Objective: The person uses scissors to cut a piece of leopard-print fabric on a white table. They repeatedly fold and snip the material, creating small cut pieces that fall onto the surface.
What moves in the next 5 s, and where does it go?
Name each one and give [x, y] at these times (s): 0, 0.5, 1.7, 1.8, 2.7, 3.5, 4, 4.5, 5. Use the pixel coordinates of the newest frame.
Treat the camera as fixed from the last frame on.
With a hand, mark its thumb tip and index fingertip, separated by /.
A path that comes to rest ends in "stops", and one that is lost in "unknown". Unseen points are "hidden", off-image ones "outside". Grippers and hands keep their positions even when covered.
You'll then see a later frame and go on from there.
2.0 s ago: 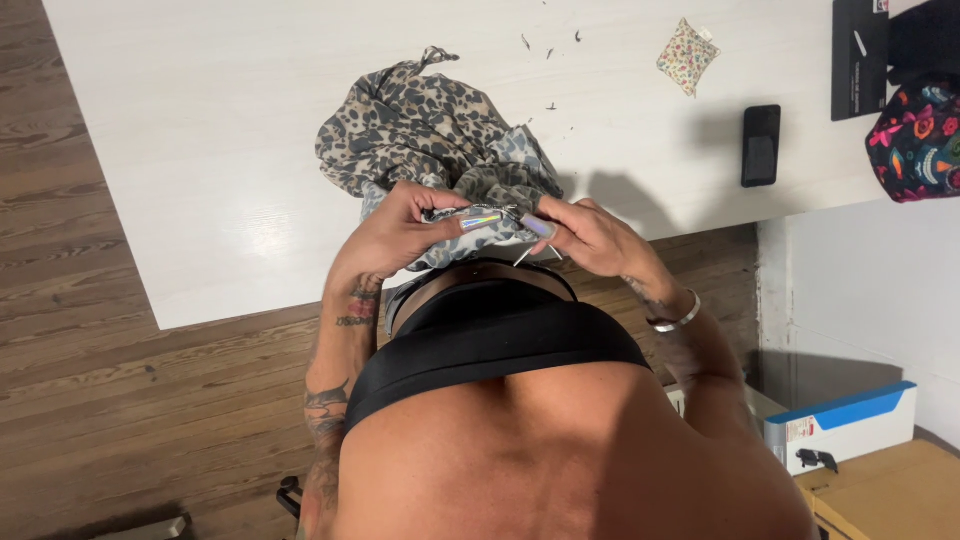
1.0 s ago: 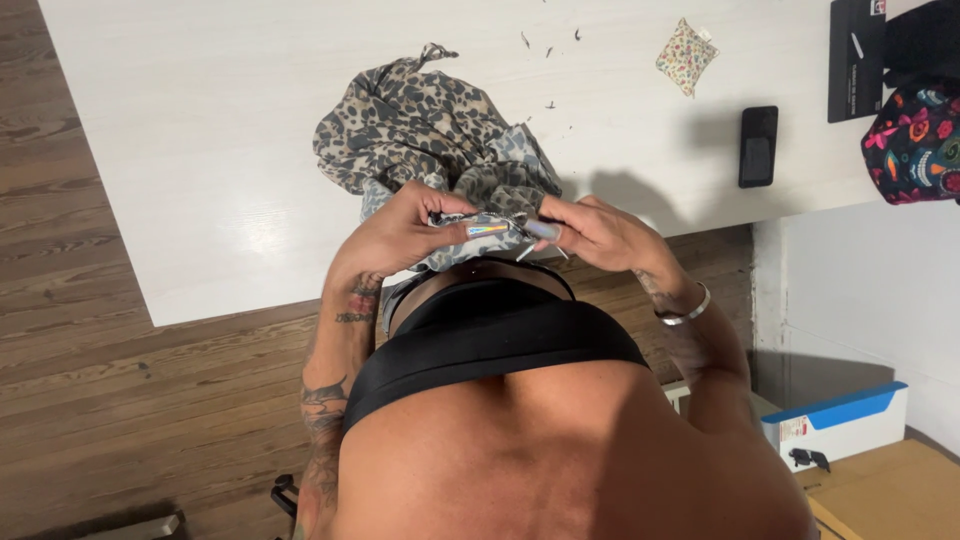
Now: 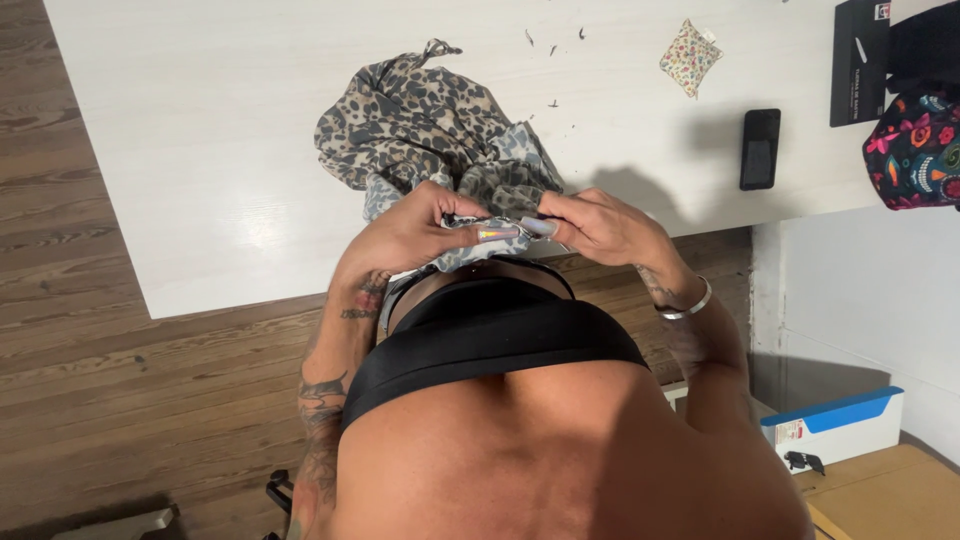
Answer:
small blue thread scissors: [534, 218] [529, 222] [528, 224] [528, 224] [537, 219] [534, 229] [516, 230] [559, 188] [584, 144]
left hand: [490, 238]/[504, 234] [494, 239]/[509, 239] [499, 243]/[513, 239] [500, 244]/[513, 240] [498, 243]/[513, 240] [500, 245]/[512, 244] [497, 249]/[507, 247] [507, 245]/[517, 244] [490, 226]/[486, 187]
right hand: [546, 220]/[554, 229] [536, 231]/[537, 227] [538, 233]/[512, 197] [537, 234]/[513, 197] [546, 227]/[543, 218] [539, 241]/[537, 218] [518, 243]/[539, 223] [559, 210]/[559, 202] [567, 156]/[574, 158]

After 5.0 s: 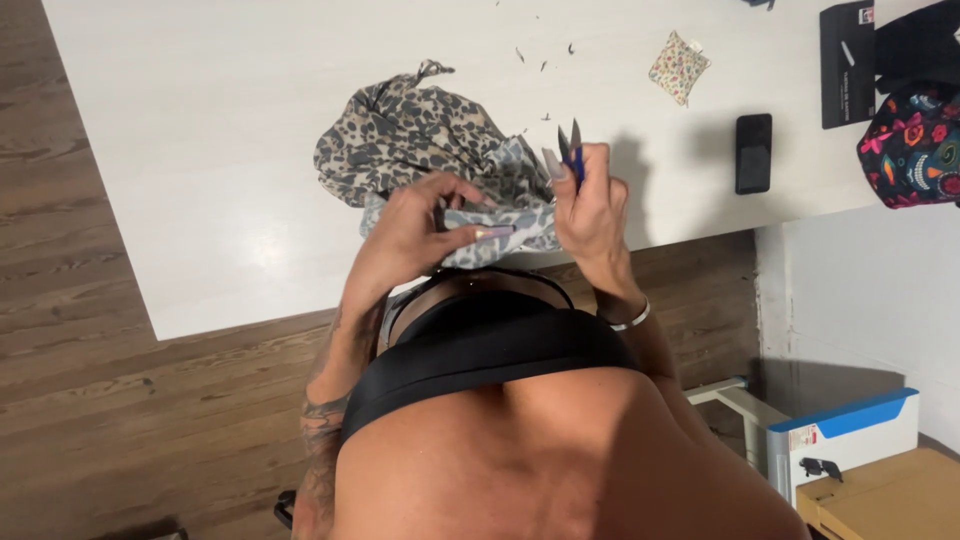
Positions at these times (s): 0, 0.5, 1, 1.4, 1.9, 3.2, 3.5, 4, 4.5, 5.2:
small blue thread scissors: [576, 158] [594, 173] [605, 193] [603, 174] [603, 170] [620, 147] [635, 136] [601, 148] [556, 206] [534, 223]
left hand: [487, 240]/[482, 203] [470, 204]/[464, 192] [459, 234]/[455, 203] [468, 234]/[467, 219] [464, 239]/[460, 211] [484, 229]/[470, 226] [488, 222]/[457, 195] [483, 230]/[491, 218] [496, 245]/[505, 234] [502, 248]/[512, 239]
right hand: [559, 170]/[567, 171] [573, 181]/[588, 170] [585, 202]/[606, 180] [582, 188]/[604, 170] [576, 186]/[606, 165] [602, 162]/[604, 153] [619, 145]/[614, 149] [581, 152]/[593, 161] [561, 215]/[553, 220] [542, 228]/[543, 240]

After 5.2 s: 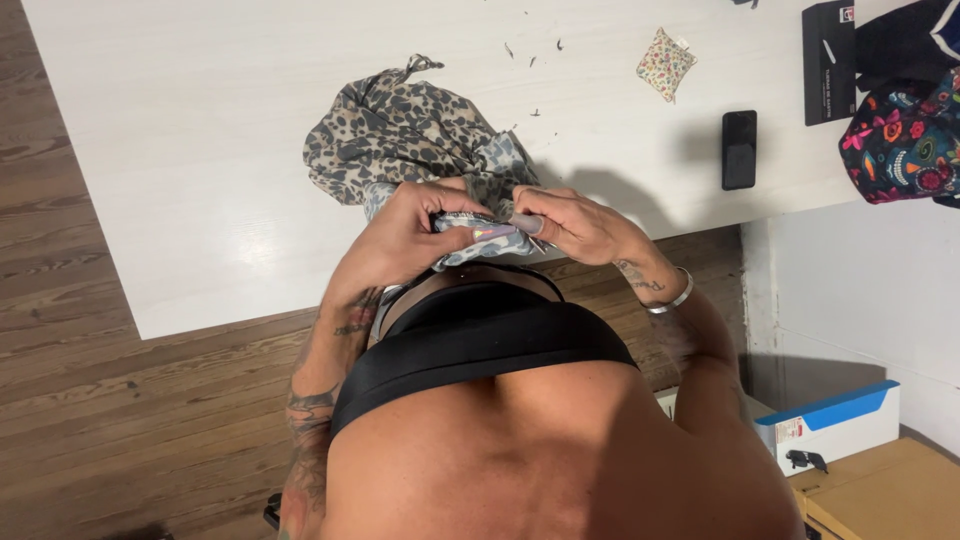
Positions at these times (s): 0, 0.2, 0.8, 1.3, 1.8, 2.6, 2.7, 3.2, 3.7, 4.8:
left hand: [487, 238]/[496, 228] [487, 236]/[498, 229] [487, 238]/[495, 231] [487, 236]/[500, 227] [489, 237]/[501, 227] [480, 237]/[494, 228] [484, 239]/[499, 228] [489, 237]/[500, 228] [486, 238]/[500, 231] [490, 242]/[484, 247]

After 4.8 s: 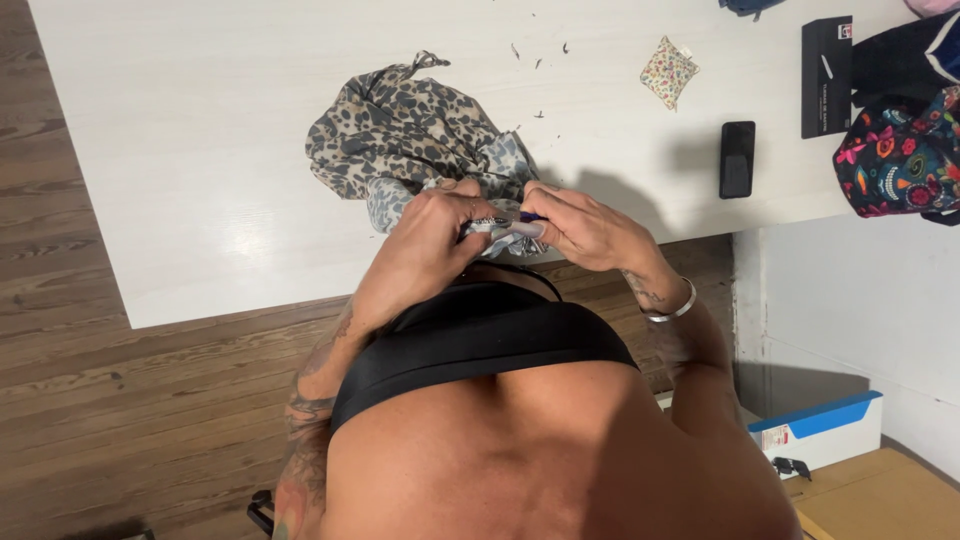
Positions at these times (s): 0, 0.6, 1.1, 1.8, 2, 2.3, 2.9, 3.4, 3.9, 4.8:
leopard-print fabric: [434, 154] [433, 154] [432, 156] [435, 154] [439, 154] [439, 151] [423, 143] [440, 132] [482, 139] [441, 153]
small blue thread scissors: [523, 216] [524, 217] [520, 215] [536, 209] [559, 179] [535, 192] [542, 175] [576, 186] [628, 104] [559, 124]
left hand: [494, 239]/[487, 244] [492, 241]/[489, 247] [495, 235]/[480, 246] [496, 237]/[504, 235] [489, 232]/[503, 220] [478, 218]/[488, 188] [435, 217]/[415, 189] [409, 147]/[402, 151] [471, 142]/[461, 136] [404, 171]/[394, 148]
right hand: [527, 222]/[533, 227] [528, 223]/[536, 229] [534, 219]/[537, 233] [539, 214]/[539, 224] [551, 203]/[547, 192] [497, 209]/[510, 191] [509, 178]/[527, 173] [540, 193]/[571, 187] [569, 129]/[617, 114] [516, 150]/[550, 129]

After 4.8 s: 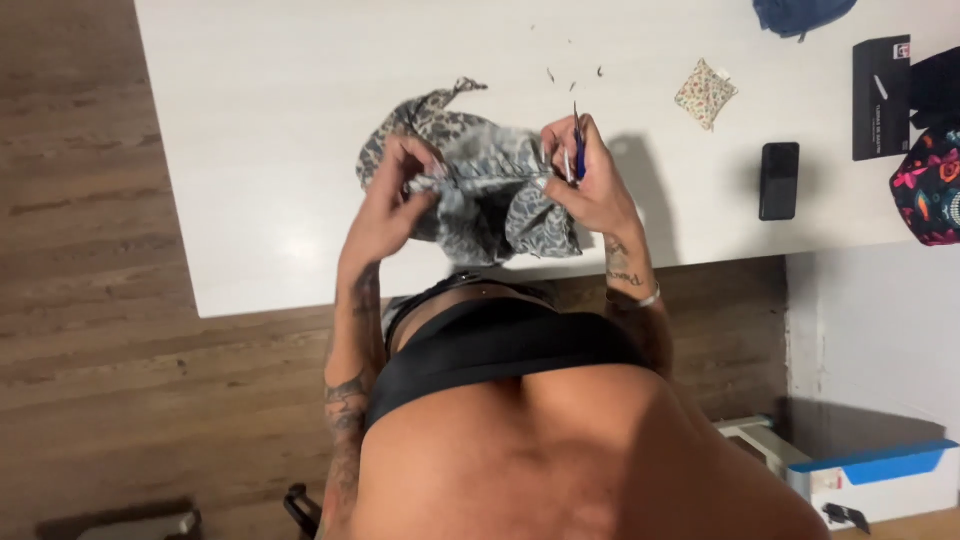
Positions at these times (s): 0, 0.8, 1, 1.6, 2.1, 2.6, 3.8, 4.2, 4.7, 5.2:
leopard-print fabric: [468, 177] [453, 188] [448, 188] [447, 183] [451, 183] [442, 188] stops
small blue thread scissors: [579, 152] [566, 155] [561, 156] [561, 159] [583, 164] [583, 196] [548, 239] [576, 229] [521, 261] [520, 260]
left hand: [434, 192]/[426, 172] [450, 222]/[440, 201] [455, 222]/[438, 202] [438, 207]/[440, 190] [449, 204]/[463, 184] [458, 226]/[473, 210] [478, 249]/[496, 237] [467, 247]/[487, 238] [467, 262]/[490, 255] [467, 259]/[494, 252]
right hand: [538, 174]/[570, 156] [541, 202]/[555, 167] [534, 202]/[550, 167] [525, 205]/[548, 169] [534, 200]/[570, 170] [577, 204]/[570, 200] [541, 248]/[557, 249] [569, 255]/[574, 239] [526, 272]/[539, 263] [526, 269]/[548, 270]

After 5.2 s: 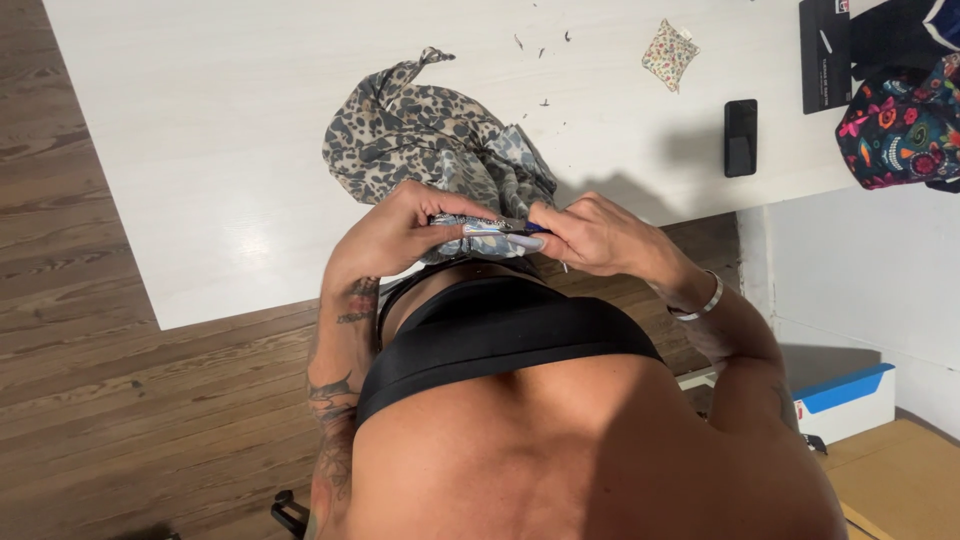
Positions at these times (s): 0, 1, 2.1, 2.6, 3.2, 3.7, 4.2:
small blue thread scissors: [523, 226] [525, 228] [521, 222] [537, 225] [523, 227] [552, 189] [581, 166]
left hand: [473, 228]/[500, 218] [480, 230]/[506, 219] [498, 227]/[515, 222] [500, 228]/[529, 179] [500, 239]/[534, 187] [509, 234]/[536, 184] [470, 217]/[497, 175]
right hand: [533, 234]/[552, 234] [539, 234]/[552, 240] [540, 229]/[521, 222] [548, 230]/[562, 242] [543, 237]/[511, 204] [556, 200]/[545, 208] [559, 168]/[560, 153]

